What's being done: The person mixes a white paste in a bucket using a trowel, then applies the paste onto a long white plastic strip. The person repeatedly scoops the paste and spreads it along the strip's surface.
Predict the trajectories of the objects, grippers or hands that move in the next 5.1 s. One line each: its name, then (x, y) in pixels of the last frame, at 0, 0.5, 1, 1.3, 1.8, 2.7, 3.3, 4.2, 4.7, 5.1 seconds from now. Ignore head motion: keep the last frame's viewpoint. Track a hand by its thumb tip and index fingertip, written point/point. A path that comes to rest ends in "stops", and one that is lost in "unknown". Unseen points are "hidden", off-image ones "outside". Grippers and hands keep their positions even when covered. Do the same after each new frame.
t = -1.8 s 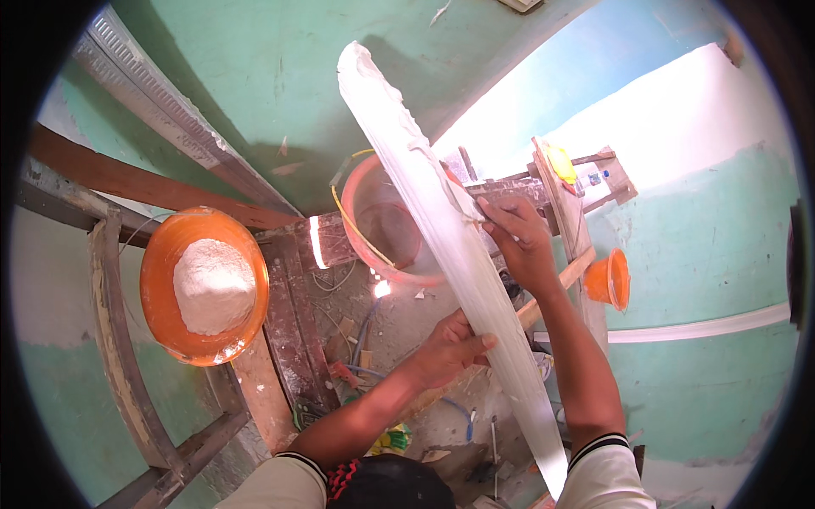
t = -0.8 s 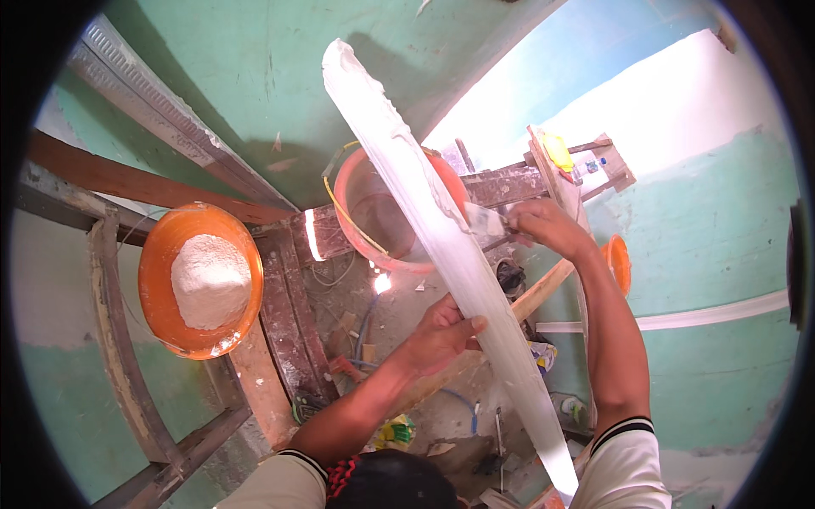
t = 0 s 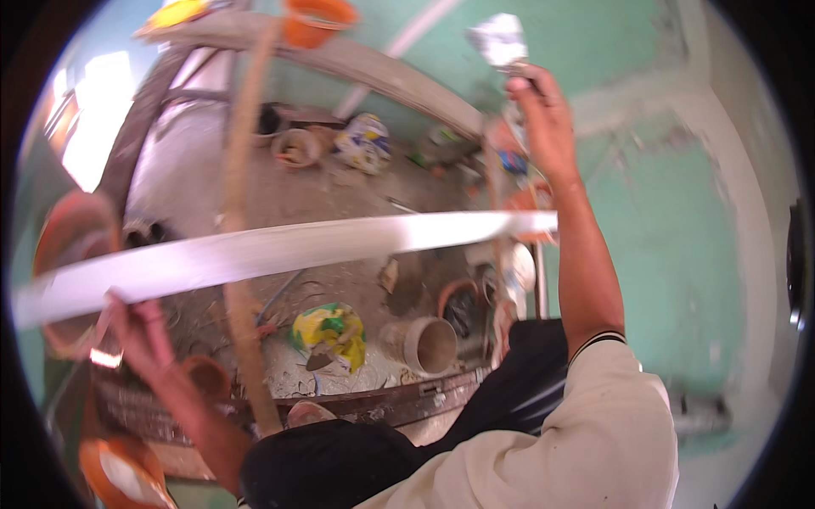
long white molding strip: (280, 251) (345, 241) (351, 237) (347, 238) (344, 259) (189, 285) (191, 285) (195, 280) (200, 284) (303, 252)
putty knife with wooden handle: (508, 55) (531, 296) (521, 284) (516, 281) (523, 279) (84, 232) (145, 238) (115, 237) (154, 246) (428, 278)
left hand: (111, 290)/(111, 265) (65, 286)/(72, 265) (57, 275)/(62, 258) (67, 285)/(61, 265) (75, 304)/(74, 286) (147, 302)/(139, 275) (151, 302)/(142, 272) (150, 297)/(141, 268) (143, 302)/(133, 269) (101, 301)/(103, 276)
right hand: (521, 92)/(514, 82) (539, 298)/(542, 300) (529, 283)/(527, 284) (524, 281)/(522, 281) (526, 280)/(524, 279) (103, 251)/(96, 250) (149, 244)/(136, 235) (121, 233)/(109, 230) (156, 242)/(142, 235) (333, 283)/(325, 273)

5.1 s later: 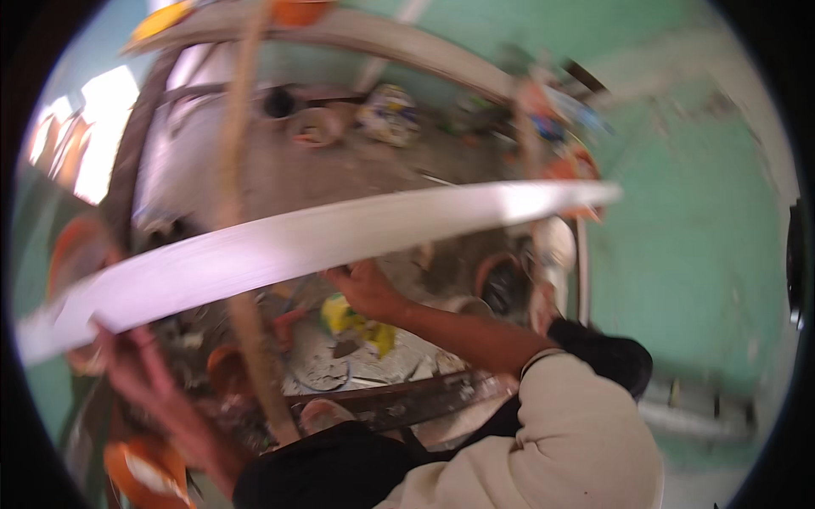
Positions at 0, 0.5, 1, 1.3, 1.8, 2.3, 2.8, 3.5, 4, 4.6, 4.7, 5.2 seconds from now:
long white molding strip: (299, 243) (368, 212) (369, 208) (365, 196) (285, 255) (215, 294) (217, 291) (212, 292) (216, 295) (343, 229) (348, 220) (370, 205)
putty knife with wooden handle: (441, 266) (566, 264) (552, 257) (558, 247) (440, 192) (128, 261) (200, 241) (158, 215) (176, 249) (413, 281) (497, 268) (555, 267)
left hand: (98, 326)/(99, 298) (67, 295)/(73, 277) (52, 299)/(61, 279) (63, 311)/(70, 287) (97, 334)/(90, 295) (124, 338)/(115, 301) (124, 336)/(117, 304) (124, 334)/(115, 301) (123, 339)/(114, 304) (87, 318)/(89, 291) (77, 305)/(82, 276) (57, 295)/(70, 275)
right hand: (334, 275)/(324, 265) (576, 268)/(577, 269) (555, 256)/(556, 258) (567, 252)/(564, 256) (449, 228)/(440, 222) (143, 260)/(132, 260) (193, 235)/(182, 235) (171, 219)/(159, 214) (187, 233)/(176, 230) (435, 281)/(426, 275) (510, 275)/(504, 268) (564, 267)/(564, 268)

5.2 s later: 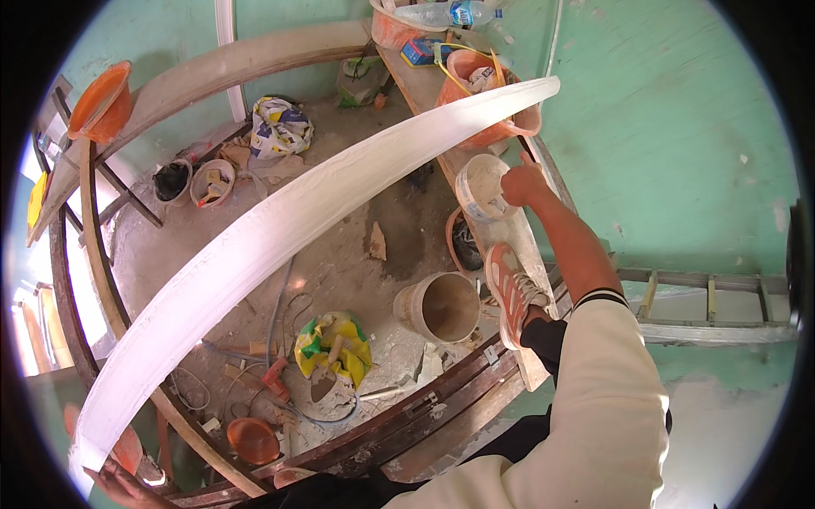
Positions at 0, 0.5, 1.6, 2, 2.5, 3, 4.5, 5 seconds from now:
long white molding strip: (265, 242) (265, 241) (138, 414) (135, 414) (136, 413) (149, 396) (166, 372) (146, 380)
putty knife with wooden handle: (500, 197) (499, 190) (100, 387) (124, 376) (109, 388) (138, 357) (165, 316) (260, 307)
right hand: (512, 193)/(514, 193) (501, 186)/(505, 194) (114, 402)/(104, 401) (136, 387)/(118, 385) (117, 388)/(103, 391) (153, 373)/(129, 363) (173, 325)/(152, 314) (273, 309)/(268, 304)

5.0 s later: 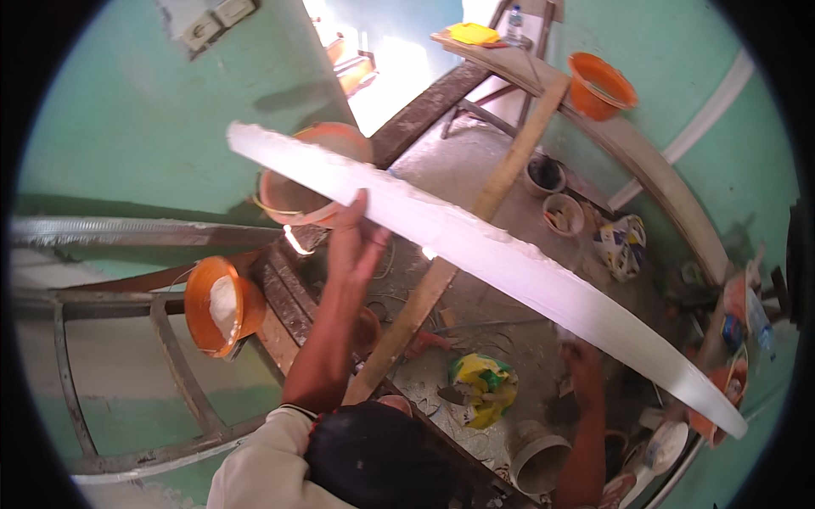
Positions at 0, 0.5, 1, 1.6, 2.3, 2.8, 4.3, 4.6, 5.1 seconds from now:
long white molding strip: (490, 257) (585, 307) (597, 311) (516, 279) (516, 279) (516, 279) (377, 175) (370, 170) (363, 164)
putty knife with wooden handle: (567, 337) (609, 419) (682, 449) (672, 446) (682, 443) (591, 398) (214, 184) (206, 161) (247, 172)
left hand: (365, 192)/(370, 179) (379, 201)/(390, 191) (358, 215)/(373, 207) (634, 449)/(655, 431) (603, 469)/(611, 455) (458, 414)/(462, 413) (378, 213)/(406, 192) (373, 215)/(403, 195) (367, 221)/(398, 197)
right hand: (572, 350)/(570, 343) (617, 431)/(615, 424) (684, 457)/(683, 458) (674, 451)/(675, 451) (682, 451)/(683, 446) (596, 417)/(602, 401) (219, 201)/(223, 191) (210, 180)/(215, 169) (244, 192)/(247, 183)

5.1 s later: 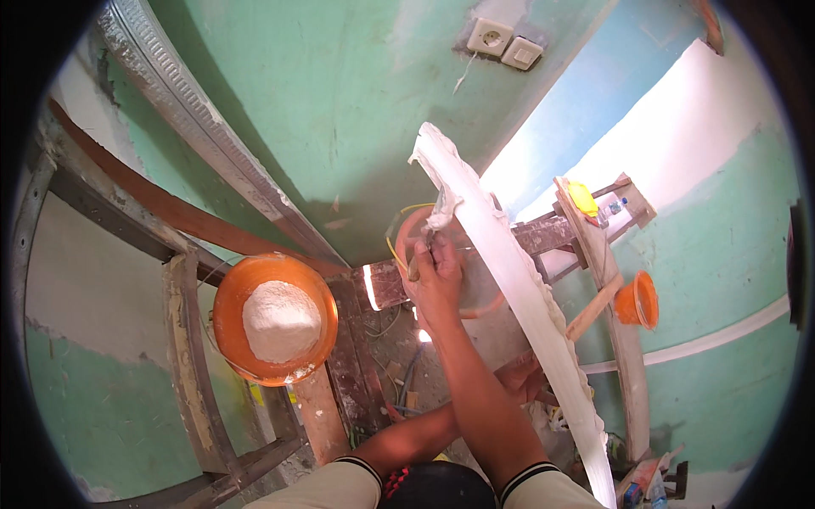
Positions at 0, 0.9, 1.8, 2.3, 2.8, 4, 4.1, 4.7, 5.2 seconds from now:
long white molding strip: (537, 316) (545, 330) (548, 337) (545, 337) (544, 334) (551, 340) (552, 343) (546, 346) (533, 347)
putty knife with wooden handle: (434, 227) (469, 294) (497, 314) (505, 304) (478, 302) (497, 341) (506, 355) (540, 377) (566, 470)
left hand: (519, 361)/(543, 355) (536, 360)/(560, 354) (541, 350)/(570, 338) (543, 345)/(574, 341) (545, 345)/(574, 338) (550, 334)/(581, 331) (551, 333)/(582, 331) (552, 327)/(572, 326) (548, 331)/(582, 316)
right hand: (421, 244)/(420, 232) (451, 311)/(450, 296) (480, 335)/(476, 321) (483, 322)/(475, 307) (460, 319)/(457, 309) (481, 354)/(475, 341) (489, 368)/(481, 354) (526, 390)/(509, 385) (544, 457)/(541, 462)

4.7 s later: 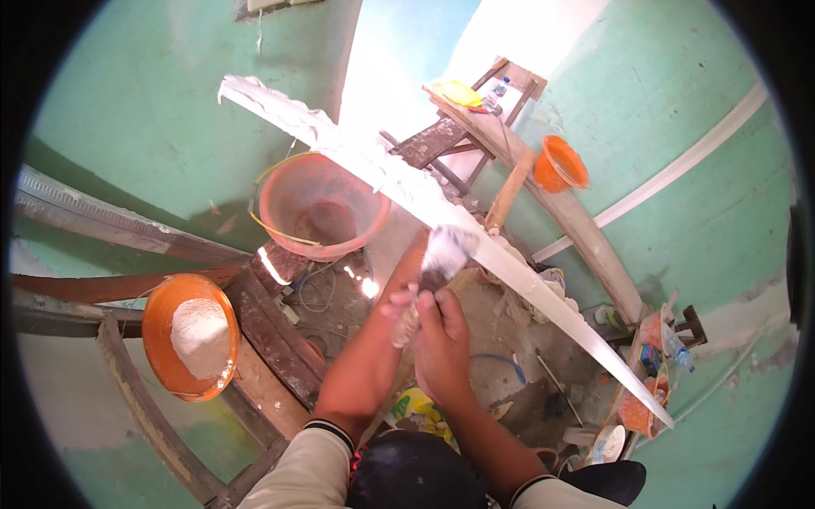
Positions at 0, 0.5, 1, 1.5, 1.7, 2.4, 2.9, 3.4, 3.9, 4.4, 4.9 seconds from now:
long white molding strip: (474, 244) (460, 251) (440, 285) (451, 281) (459, 292) (489, 334) (543, 363) (543, 363) (543, 363) (543, 363) (463, 283)
putty knife with wooden handle: (436, 274) (535, 366) (588, 388) (560, 372) (552, 368) (539, 413) (616, 455) (605, 449) (619, 446) (552, 391) (405, 297)
left hand: (428, 216)/(462, 207) (421, 221)/(463, 192) (450, 239)/(471, 178) (388, 244)/(422, 233) (382, 246)/(410, 238) (375, 262)/(394, 258) (549, 440)/(539, 424) (584, 457)/(594, 444) (555, 459)/(550, 452) (332, 275)/(363, 276) (321, 233)/(376, 229)
right hand: (424, 294)/(405, 296) (501, 360)/(502, 367) (604, 371)/(593, 359) (571, 354)/(560, 343) (563, 353)/(551, 340) (528, 432)/(528, 424) (621, 461)/(621, 460) (611, 449)/(611, 450) (623, 452)/(622, 451) (556, 406)/(555, 394) (407, 310)/(405, 300)

